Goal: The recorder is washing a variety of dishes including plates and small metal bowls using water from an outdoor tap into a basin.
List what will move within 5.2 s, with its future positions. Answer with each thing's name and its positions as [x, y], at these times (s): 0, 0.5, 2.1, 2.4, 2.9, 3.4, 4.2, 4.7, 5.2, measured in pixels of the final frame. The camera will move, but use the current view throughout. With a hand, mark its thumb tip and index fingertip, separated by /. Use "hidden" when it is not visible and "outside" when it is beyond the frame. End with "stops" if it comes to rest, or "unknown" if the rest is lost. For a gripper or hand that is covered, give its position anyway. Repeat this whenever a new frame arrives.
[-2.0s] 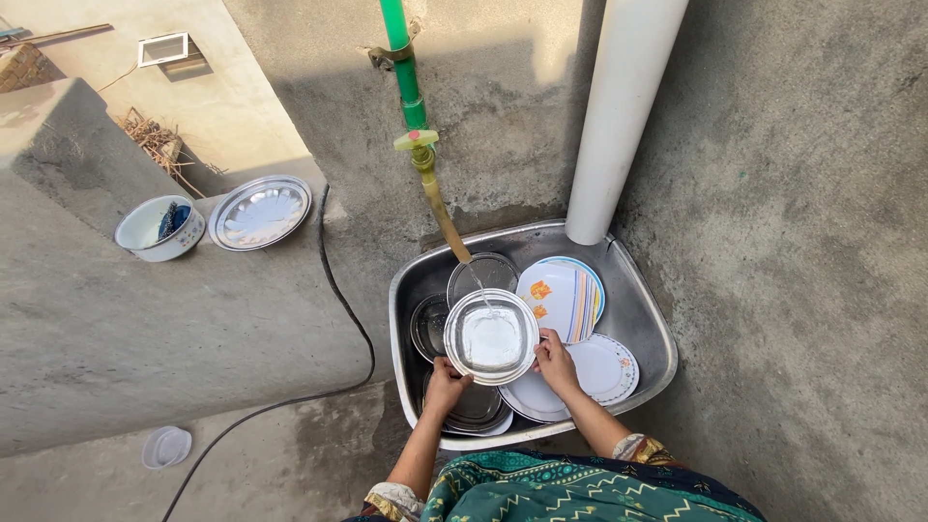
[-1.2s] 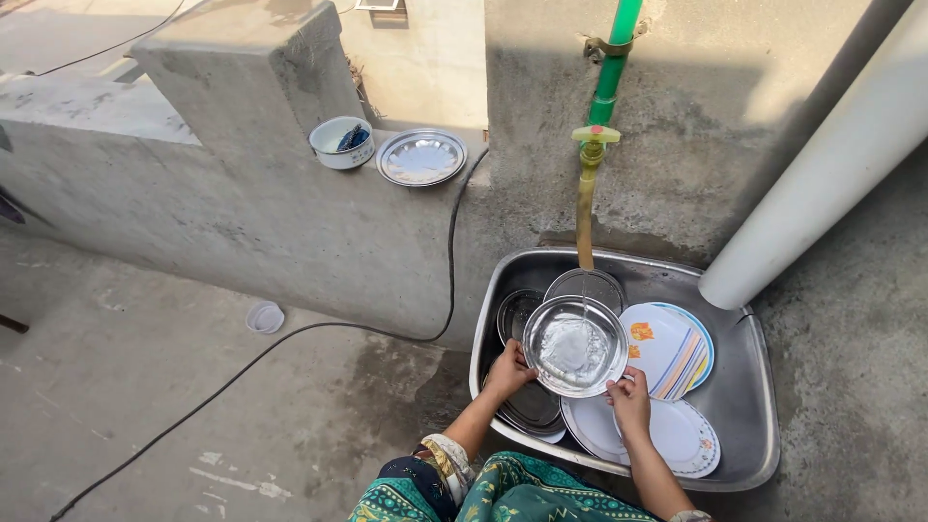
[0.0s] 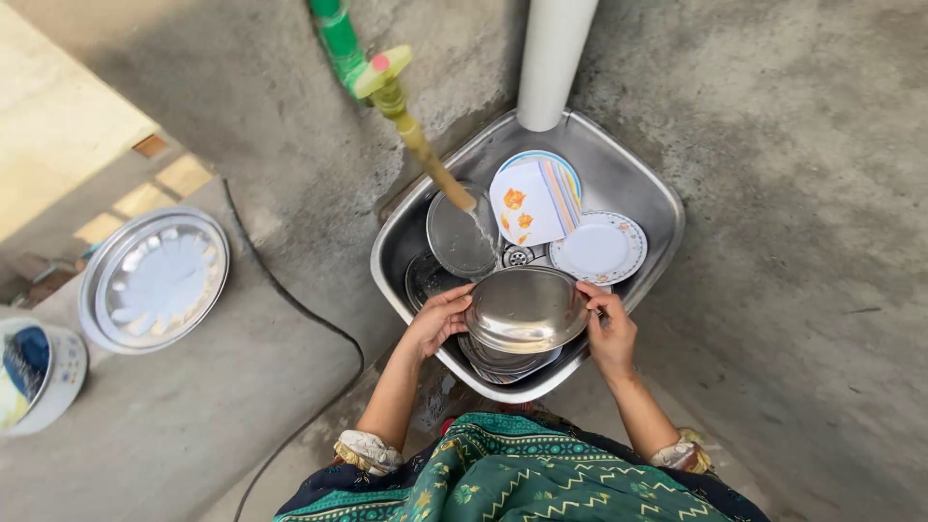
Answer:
plain shallow steel dish: [526, 309] [512, 289] [512, 288] [511, 281] [510, 278] [500, 274] [508, 275] [511, 276] [515, 272]
fluted steel plate: [155, 280] [155, 280] [155, 280] [155, 280] [236, 270] [307, 305] [576, 309] [545, 299] [542, 290]
left hand: [464, 293]/[476, 285] [473, 260]/[482, 252] [482, 255]/[493, 258] [485, 250]/[495, 251] [485, 249]/[498, 244] [471, 236]/[478, 238] [490, 285]/[476, 264] [492, 287]/[485, 259] [498, 278]/[499, 265]
right hand: [589, 303]/[590, 300] [556, 311]/[561, 294] [256, 401]/[259, 398] [216, 295]/[261, 309] [244, 304]/[255, 302] [331, 322]/[329, 293] [594, 344]/[626, 333] [565, 325]/[579, 309] [558, 313]/[556, 318]

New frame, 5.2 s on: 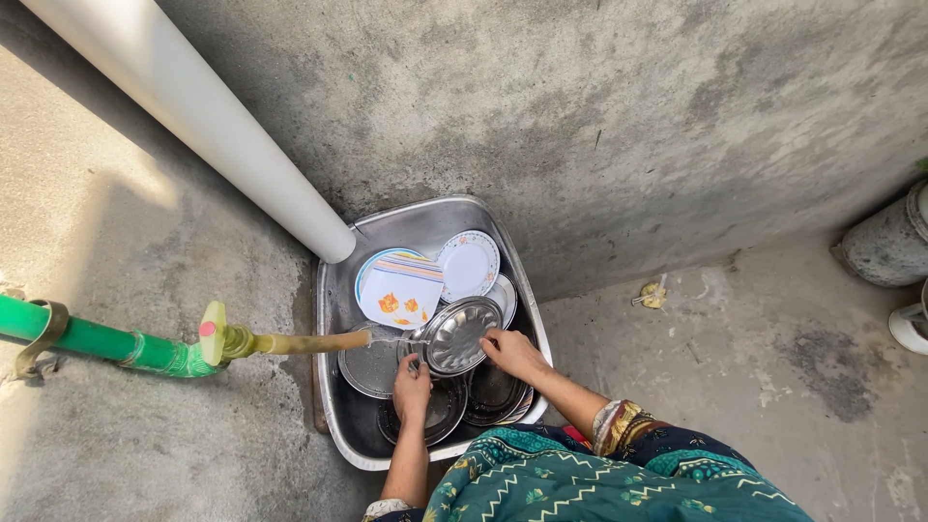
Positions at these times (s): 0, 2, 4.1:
fluted steel plate: [463, 335] [437, 337] [448, 319]
left hand: [426, 366]/[418, 357] [451, 361]/[451, 358] [449, 343]/[443, 339]
right hand: [481, 341]/[486, 345] outside/[797, 513] outside

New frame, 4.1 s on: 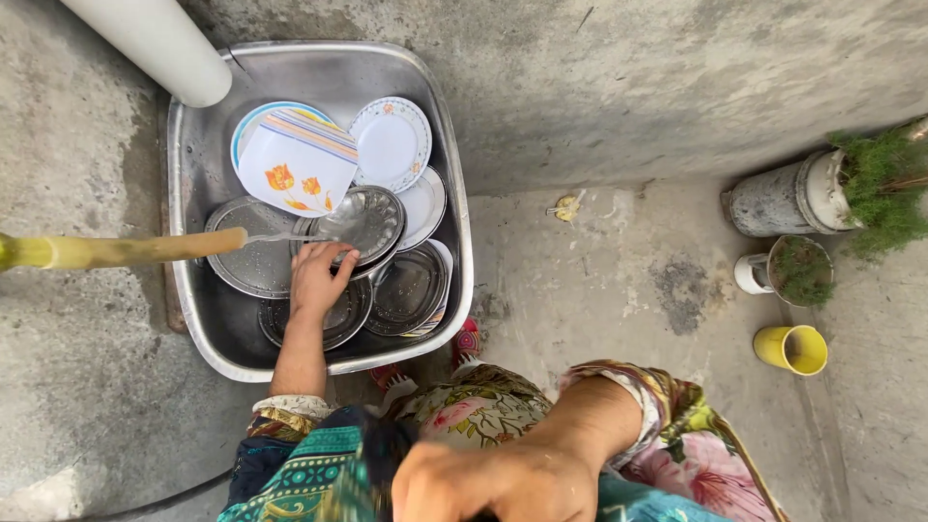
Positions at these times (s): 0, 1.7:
plain shallow steel dish: [342, 241] [345, 263]
fluted steel plate: [358, 225] [363, 245]
left hand: [357, 254]/[350, 248] [371, 277]/[368, 270]

